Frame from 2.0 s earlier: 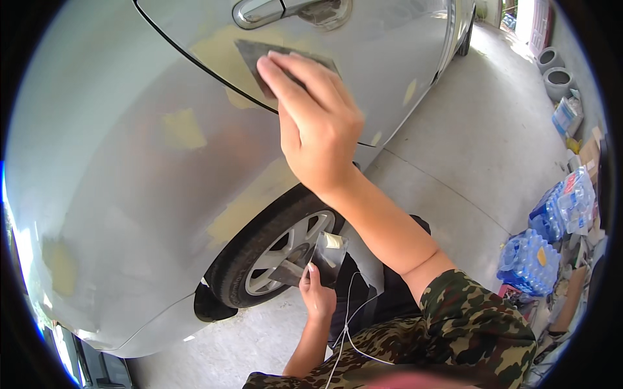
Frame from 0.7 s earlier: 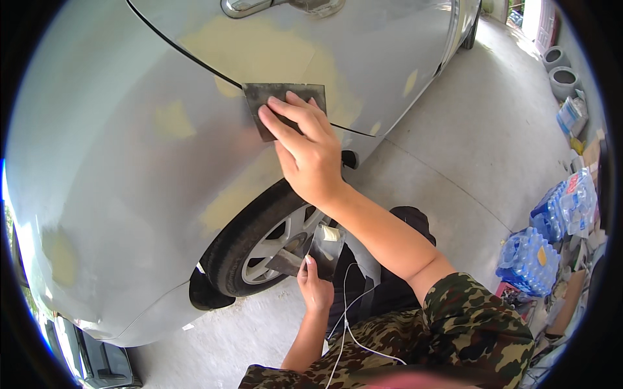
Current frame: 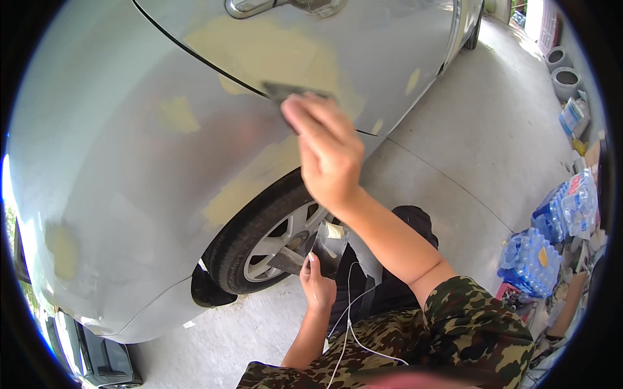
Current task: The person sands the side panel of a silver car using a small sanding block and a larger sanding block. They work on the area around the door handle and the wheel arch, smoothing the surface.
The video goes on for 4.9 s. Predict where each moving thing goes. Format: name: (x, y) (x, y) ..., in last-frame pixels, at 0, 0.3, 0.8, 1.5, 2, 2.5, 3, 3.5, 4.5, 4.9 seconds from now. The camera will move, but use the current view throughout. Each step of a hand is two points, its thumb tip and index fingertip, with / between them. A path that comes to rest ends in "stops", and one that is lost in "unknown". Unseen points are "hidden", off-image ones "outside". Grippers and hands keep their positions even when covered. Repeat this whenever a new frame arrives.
small wide metal putty spreader: (292, 102) (315, 59) (338, 102) (302, 123) (262, 97) (244, 65) (250, 44) (252, 40) (283, 118) (304, 99)
metal plate with yellow putty: (329, 248) (319, 251) (291, 207) (250, 185) (240, 240) (256, 245) (264, 247) (270, 248) (266, 249) (263, 254)
left hand: (310, 254)/(322, 248) (300, 259)/(310, 250) (266, 226)/(275, 201) (233, 216)/(237, 185) (225, 267)/(227, 239) (238, 265)/(244, 243) (246, 266)/(252, 244) (251, 267)/(260, 245) (248, 269)/(253, 249) (244, 277)/(248, 254)
right hand: (305, 125)/(287, 102) (332, 82)/(320, 59) (351, 121)/(345, 102) (326, 143)/(313, 124) (264, 121)/(245, 101) (254, 88)/(226, 62) (244, 72)/(226, 47) (245, 63)/(223, 35) (274, 138)/(261, 124) (288, 125)/(281, 100)

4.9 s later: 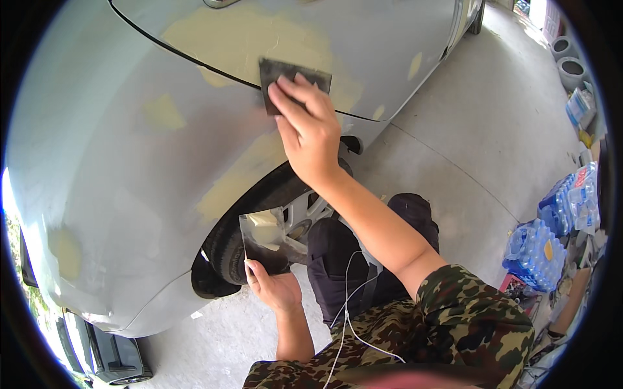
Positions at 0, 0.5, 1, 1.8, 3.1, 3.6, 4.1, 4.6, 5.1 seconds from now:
small wide metal putty spreader: (295, 86) (344, 129) (330, 173) (301, 65) (266, 97) (293, 99) (311, 70) (334, 129) (341, 168)
metal plate with yellow putty: (265, 241) (293, 193) (307, 189) (277, 203) (263, 234) (265, 237) (268, 236) (284, 215) (302, 197)
left hand: (246, 265)/(250, 242) (264, 212)/(275, 189) (278, 201)/(292, 186) (256, 224)/(264, 199) (246, 258)/(250, 237) (248, 259)/(252, 239) (250, 258)/(254, 238) (257, 234)/(268, 210) (273, 210)/(287, 195)
right hand: (281, 113)/(271, 89) (360, 135)/(354, 122) (344, 177)/(335, 165) (319, 82)/(308, 63) (257, 122)/(241, 107) (283, 123)/(270, 105) (308, 97)/(295, 72) (349, 139)/(344, 122) (361, 176)/(347, 163)

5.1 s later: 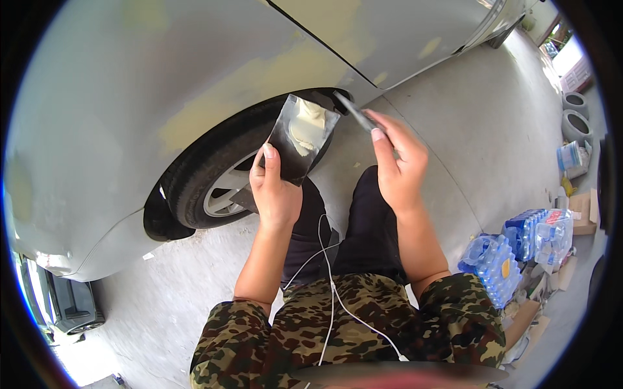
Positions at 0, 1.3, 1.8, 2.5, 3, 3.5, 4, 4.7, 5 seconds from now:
small wide metal putty spreader: (358, 115) outside outside outside outside (327, 45) (331, 60) (343, 66) (397, 89)
metal plate with yellow putty: (301, 137) (259, 167) (260, 172) (260, 179) (261, 180) (256, 181) (256, 179) (257, 180) (318, 160)
left hand: (265, 146)/(283, 131) (232, 188)/(244, 163) (234, 195)/(245, 169) (234, 202)/(246, 175) (236, 200)/(249, 178) (230, 203)/(238, 180) (229, 200)/(239, 179) (231, 203)/(239, 179) (279, 167)/(297, 147)
right hand: (378, 130)/(368, 111) (368, 32)/(373, 3) (357, 17)/outside outside (301, 16)/outside (316, 65)/(308, 40) (318, 77)/(316, 54) (343, 91)/(347, 72) (416, 109)/(411, 86)

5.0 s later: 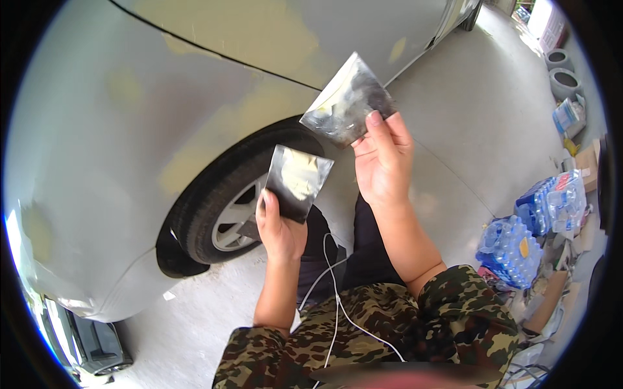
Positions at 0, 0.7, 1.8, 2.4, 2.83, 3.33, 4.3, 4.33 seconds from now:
small wide metal putty spreader: (349, 102) (308, 159) (322, 43) (313, 75) (350, 113) (381, 162) (415, 187) (416, 187)
metal plate with yellow putty: (296, 182) (284, 161) (271, 180) (280, 177) (315, 158) (319, 171) (396, 161) (398, 161)
left hand: (261, 194)/(276, 174) (282, 176)/(285, 158) (245, 209)/(256, 186) (247, 204)/(260, 185) (278, 171)/(294, 157) (291, 182)/(303, 167) (368, 184)/(360, 186) (370, 184)/(361, 187)
right hand: (370, 116)/(362, 95) (326, 168)/(312, 153) (330, 71)/(327, 50) (312, 96)/(304, 76) (369, 126)/(358, 105) (388, 162)/(382, 152) (423, 188)/(417, 180) (424, 188)/(418, 180)

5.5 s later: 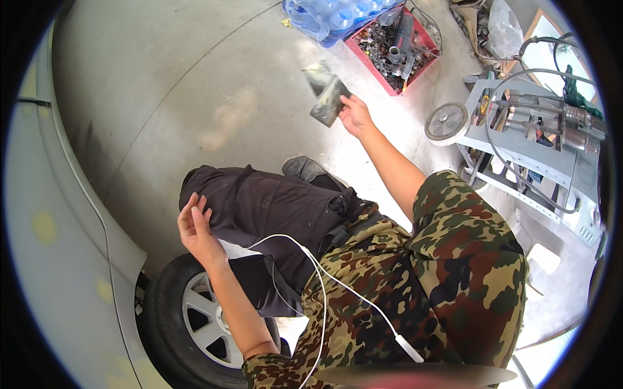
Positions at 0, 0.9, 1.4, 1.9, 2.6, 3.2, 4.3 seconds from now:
small wide metal putty spreader: (329, 102) (367, 84) (369, 89) (361, 119) (361, 119) (361, 119) hidden
metal plate with yellow putty: (318, 78) (388, 83) (390, 87) (390, 87) (390, 87) (390, 87) hidden
long dark flexible smoothing blade: (242, 327) (242, 327) (242, 327) (242, 327) (255, 339) (265, 349) outside
left hand: (192, 208)/(190, 199) (173, 207)/(173, 198) (173, 215)/(174, 206) (214, 299)/(217, 289) (253, 289)/(251, 285) (276, 342)/(272, 340) outside
right hand: (340, 96)/(337, 91) (370, 98)/(375, 99) (373, 104)/(375, 107) (377, 89)/(378, 91) (322, 124)/(335, 122) (279, 144)/(288, 143) outside

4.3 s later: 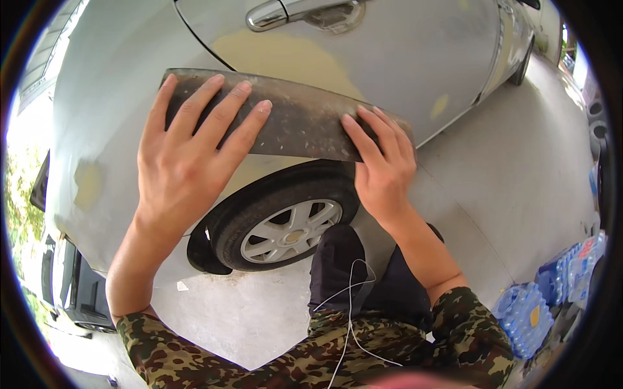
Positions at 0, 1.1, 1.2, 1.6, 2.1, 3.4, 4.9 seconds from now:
long dark flexible smoothing blade: (292, 117) (305, 73) (306, 70) (308, 65) (303, 66) (282, 108) (298, 75)
left hand: (229, 135)/(257, 106) (226, 75)/(264, 50) (228, 72)/(266, 47) (225, 65)/(265, 43) (229, 68)/(266, 45) (216, 120)/(245, 95) (229, 80)/(262, 56)
right hand: (365, 149)/(347, 121) (348, 109)/(336, 77) (350, 106)/(337, 74) (352, 101)/(340, 69) (344, 105)/(335, 70) (321, 147)/(312, 115) (337, 122)/(328, 84)

